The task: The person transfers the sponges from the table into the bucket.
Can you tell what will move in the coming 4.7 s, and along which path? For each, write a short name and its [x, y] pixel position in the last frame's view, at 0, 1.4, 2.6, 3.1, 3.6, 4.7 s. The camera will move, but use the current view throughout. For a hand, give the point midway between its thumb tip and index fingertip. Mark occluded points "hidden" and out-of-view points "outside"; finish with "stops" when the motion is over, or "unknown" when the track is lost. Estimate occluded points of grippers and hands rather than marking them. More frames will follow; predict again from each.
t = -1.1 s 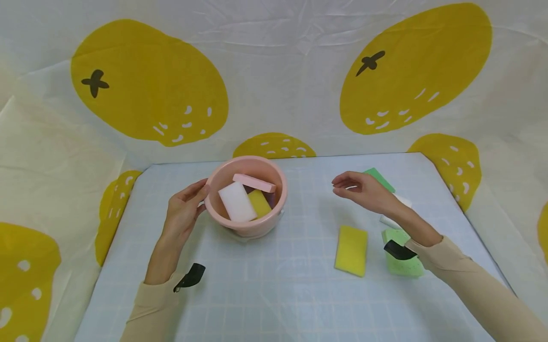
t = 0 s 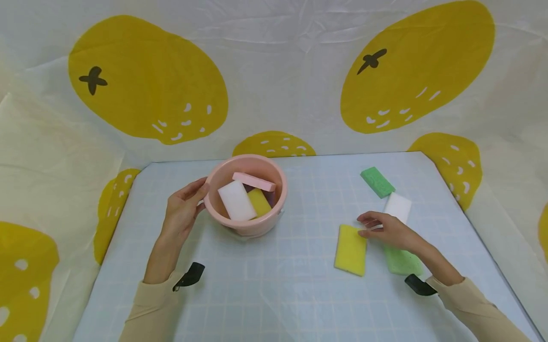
large yellow sponge: [351, 250] [349, 246] [341, 211] [327, 196] [305, 183] [254, 183]
right hand: [359, 230] [361, 232] [355, 194] [340, 177] [315, 162] [256, 161]

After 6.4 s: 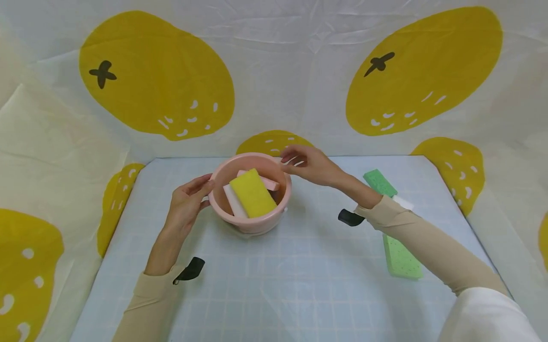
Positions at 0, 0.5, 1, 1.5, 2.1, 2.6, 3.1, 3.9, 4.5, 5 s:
small dark green sponge: [380, 183] [380, 183] [380, 183] [380, 183] [380, 183] [380, 183] [380, 183] [376, 182] [372, 180] [368, 171]
right hand: [280, 164] [304, 164] [326, 164] [347, 163] [365, 164] [375, 165] [383, 171] [382, 180] [381, 174] [376, 165]

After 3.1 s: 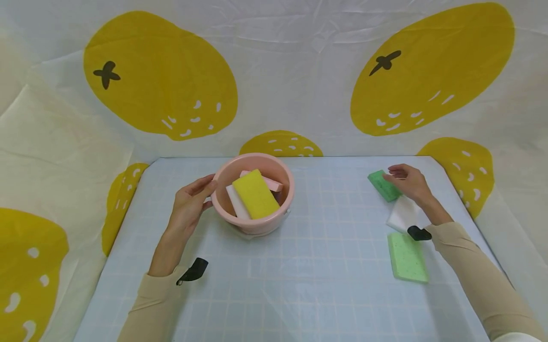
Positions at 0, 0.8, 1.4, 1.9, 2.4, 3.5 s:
small dark green sponge: [384, 185] [381, 185] [379, 182] [374, 173] [361, 165] [321, 154]
right hand: [388, 172] [387, 181] [386, 174] [381, 166] [371, 157] [329, 146]

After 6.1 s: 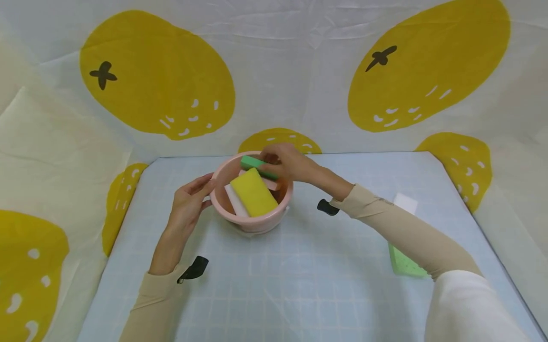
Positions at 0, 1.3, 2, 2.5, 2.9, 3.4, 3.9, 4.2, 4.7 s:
white sponge: [406, 203] [406, 203] [406, 203] [406, 203] [406, 203] [406, 203] [406, 203] [398, 208] [395, 207]
right hand: [257, 167] [315, 162] [343, 166] [367, 172] [387, 180] [408, 190] [418, 200] [417, 205] [416, 199]

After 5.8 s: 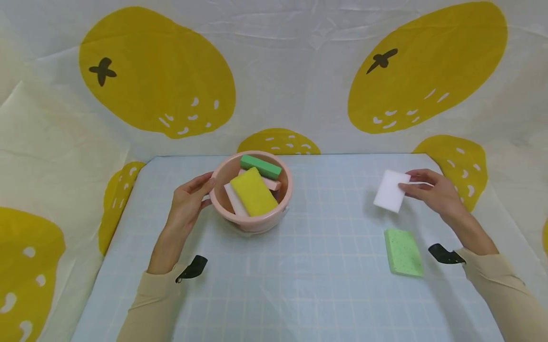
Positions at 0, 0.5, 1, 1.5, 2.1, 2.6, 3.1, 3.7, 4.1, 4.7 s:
white sponge: [391, 191] [383, 183] [366, 174] [346, 165] [315, 158] [287, 163] [265, 169] [247, 184] [242, 189] [243, 190]
right hand: [406, 180] [396, 171] [379, 161] [358, 152] [324, 143] [295, 146] [272, 154] [251, 168] [243, 175] [247, 173]

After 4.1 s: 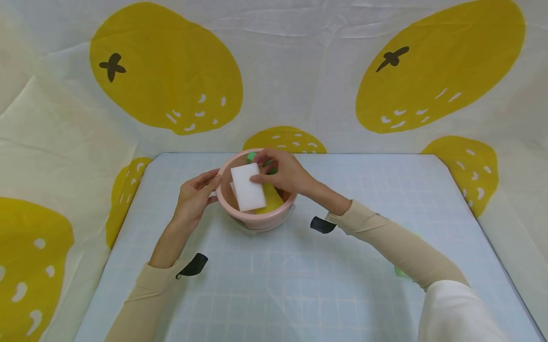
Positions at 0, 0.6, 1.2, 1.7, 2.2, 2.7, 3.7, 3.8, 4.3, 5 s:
large light green sponge: [401, 272] [401, 272] [401, 272] [401, 272] [401, 272] [401, 272] [401, 272] [401, 272] [401, 272] [424, 254]
right hand: [250, 173] [254, 171] [280, 170] [307, 171] [333, 176] [354, 184] [389, 211] [393, 213] [404, 225] [416, 240]

